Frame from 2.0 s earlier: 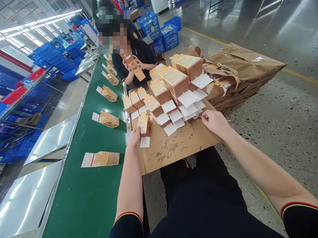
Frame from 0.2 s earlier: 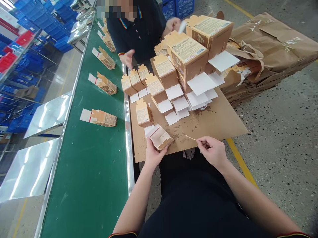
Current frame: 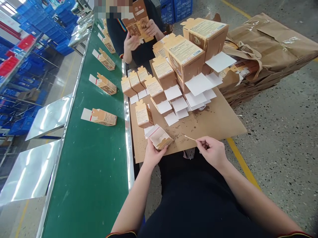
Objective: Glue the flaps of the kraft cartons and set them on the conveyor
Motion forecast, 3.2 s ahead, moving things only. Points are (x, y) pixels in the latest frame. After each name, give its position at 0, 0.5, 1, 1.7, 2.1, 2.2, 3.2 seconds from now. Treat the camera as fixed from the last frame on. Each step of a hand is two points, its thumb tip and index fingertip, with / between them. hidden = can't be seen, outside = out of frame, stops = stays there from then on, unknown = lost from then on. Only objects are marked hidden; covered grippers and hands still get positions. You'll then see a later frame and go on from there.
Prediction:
cotton glue swab: (191, 138) (189, 138) (192, 131) (209, 119) (205, 107) (203, 108) (179, 140)
small kraft carton: (160, 138) (157, 141) (95, 153) (91, 140) stops
small kraft carton: (144, 114) (144, 114) (144, 114) (145, 118) (146, 134) (149, 133) (153, 135)
left hand: (167, 146)/(158, 135) (166, 146)/(156, 136) (120, 151)/(104, 151) (146, 118)/(144, 116) (154, 138)/(149, 130) (159, 138)/(152, 130) (164, 140)/(154, 131)
right hand: (196, 140)/(196, 145) (194, 141)/(195, 145) (197, 133)/(199, 136) (212, 121)/(213, 125) (208, 107)/(209, 112) (207, 107)/(208, 111) (185, 142)/(185, 146)

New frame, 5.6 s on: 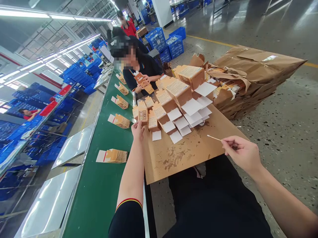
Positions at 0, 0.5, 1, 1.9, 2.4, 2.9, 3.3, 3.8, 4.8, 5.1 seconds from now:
cotton glue swab: (214, 138) (208, 123) (211, 122) (181, 163) (192, 155) (197, 153) (205, 149) (207, 149) (181, 166) (186, 156)
small kraft carton: (143, 112) (151, 155) (150, 155) (153, 152) (162, 156) (134, 152) (114, 149) stops
small kraft carton: hidden hidden hidden (149, 119) (149, 119) (149, 119) (149, 119) (149, 118) (154, 151) (157, 152)
left hand: (140, 119)/(138, 122) (153, 167)/(145, 163) (155, 163)/(150, 156) (167, 156)/(155, 152) (176, 161)/(159, 159) unknown
right hand: (220, 140)/(222, 144) (213, 125)/(213, 128) (214, 124)/(216, 126) (186, 163)/(187, 168) (197, 156)/(198, 161) (202, 155)/(204, 160) (209, 150)/(212, 155) (212, 151)/(214, 155) (186, 167)/(187, 172) (193, 158)/(193, 163)

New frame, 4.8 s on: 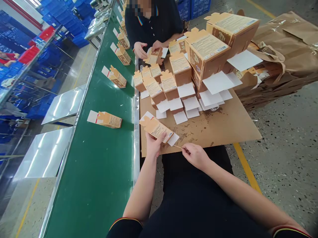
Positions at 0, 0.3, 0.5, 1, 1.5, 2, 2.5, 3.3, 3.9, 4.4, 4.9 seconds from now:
cotton glue swab: (178, 147) (186, 139) (194, 139) (196, 141) (206, 136) (212, 136) (200, 144) (184, 142) (202, 141) (218, 109) (223, 107)
small kraft carton: (157, 128) (160, 130) (166, 132) (138, 136) (107, 86) stops
small kraft carton: (155, 91) (155, 91) (155, 91) (155, 91) (155, 91) (154, 90) (151, 127) (159, 133) (147, 139) (101, 149) (101, 149)
left hand: (165, 133)/(154, 127) (169, 135)/(156, 129) (174, 140)/(159, 133) (149, 137)/(134, 135) (116, 146)/(98, 154) (157, 86)/(152, 89) (155, 129)/(150, 123) (170, 139)/(155, 134) (157, 141)/(141, 137) (117, 155)/(96, 162) (128, 92)/(127, 94)
right hand: (184, 148)/(183, 153) (192, 142)/(191, 146) (200, 143)/(199, 147) (202, 144)/(201, 149) (213, 139)/(212, 143) (219, 140)/(217, 144) (207, 147)/(206, 151) (191, 145)/(190, 150) (210, 144)/(208, 149) (221, 110)/(223, 113) (225, 109)/(226, 113)

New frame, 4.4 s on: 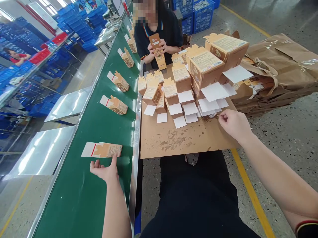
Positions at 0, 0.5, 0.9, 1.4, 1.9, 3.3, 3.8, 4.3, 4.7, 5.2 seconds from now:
cotton glue swab: (216, 116) (219, 114) (226, 128) (183, 152) (185, 146) hidden (218, 142) (219, 132) (218, 113) (220, 121)
small kraft carton: (152, 96) (152, 96) (138, 101) (161, 130) (162, 132) (107, 145) (103, 136) stops
small kraft carton: hidden hidden hidden hidden hidden hidden hidden (158, 98) (150, 126) (161, 132)
left hand: (116, 156)/(95, 162) (131, 96)/(131, 98) (138, 109)/(140, 109) (169, 139)/(161, 133) (171, 141)/(161, 133) (124, 151)/(106, 156) unknown
right hand: (218, 117)/(220, 120) (221, 116)/(223, 120) (232, 131)/(231, 135) (189, 154)/(189, 158) (189, 149)/(189, 154) unknown

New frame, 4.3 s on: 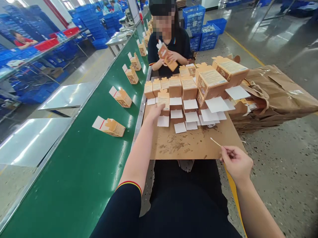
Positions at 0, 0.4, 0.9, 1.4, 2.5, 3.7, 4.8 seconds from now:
cotton glue swab: (217, 143) (217, 124) (219, 133) (178, 158) (200, 154) (218, 126) (173, 152)
small kraft carton: (163, 103) (154, 128) (162, 134) (166, 134) (128, 137) (125, 101) (125, 101)
small kraft carton: hidden hidden hidden hidden (147, 110) (146, 114) (159, 132)
left hand: (165, 104)/(163, 104) (157, 136)/(154, 127) (169, 143)/(160, 137) (170, 144)/(160, 137) (140, 142)/(122, 141) (150, 117)/(143, 114) (165, 141)/(154, 132)
right hand: (221, 147)/(221, 151) (219, 127)/(218, 129) (221, 136)/(221, 139) (183, 161)/(182, 165) (204, 157)/(203, 160) (221, 130)/(221, 132) (177, 155)/(177, 159)

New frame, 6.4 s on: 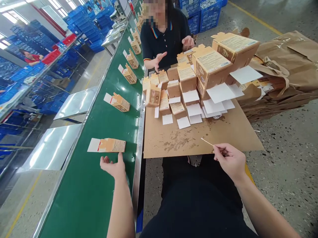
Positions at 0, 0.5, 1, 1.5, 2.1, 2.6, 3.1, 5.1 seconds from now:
cotton glue swab: (208, 142) (216, 146) (235, 135) (222, 117) (225, 120) (172, 150) (174, 145) (229, 144)
small kraft carton: hidden (151, 104) (137, 119) (151, 135) (146, 136) (148, 135) (149, 136) (109, 135)
left hand: (124, 152)/(107, 156) (140, 101)/(140, 104) (143, 124)/(131, 117) (145, 135)/(140, 132) (148, 139)/(145, 133) (153, 138)/(143, 137) (159, 141)/(145, 138) (146, 111)/(146, 114)
right hand: (213, 145)/(213, 150) (222, 150)/(221, 154) (239, 139)/(240, 143) (224, 117)/(228, 122) (228, 124)/(228, 127) (177, 152)/(177, 157) (180, 148)/(180, 152) (235, 150)/(236, 153)

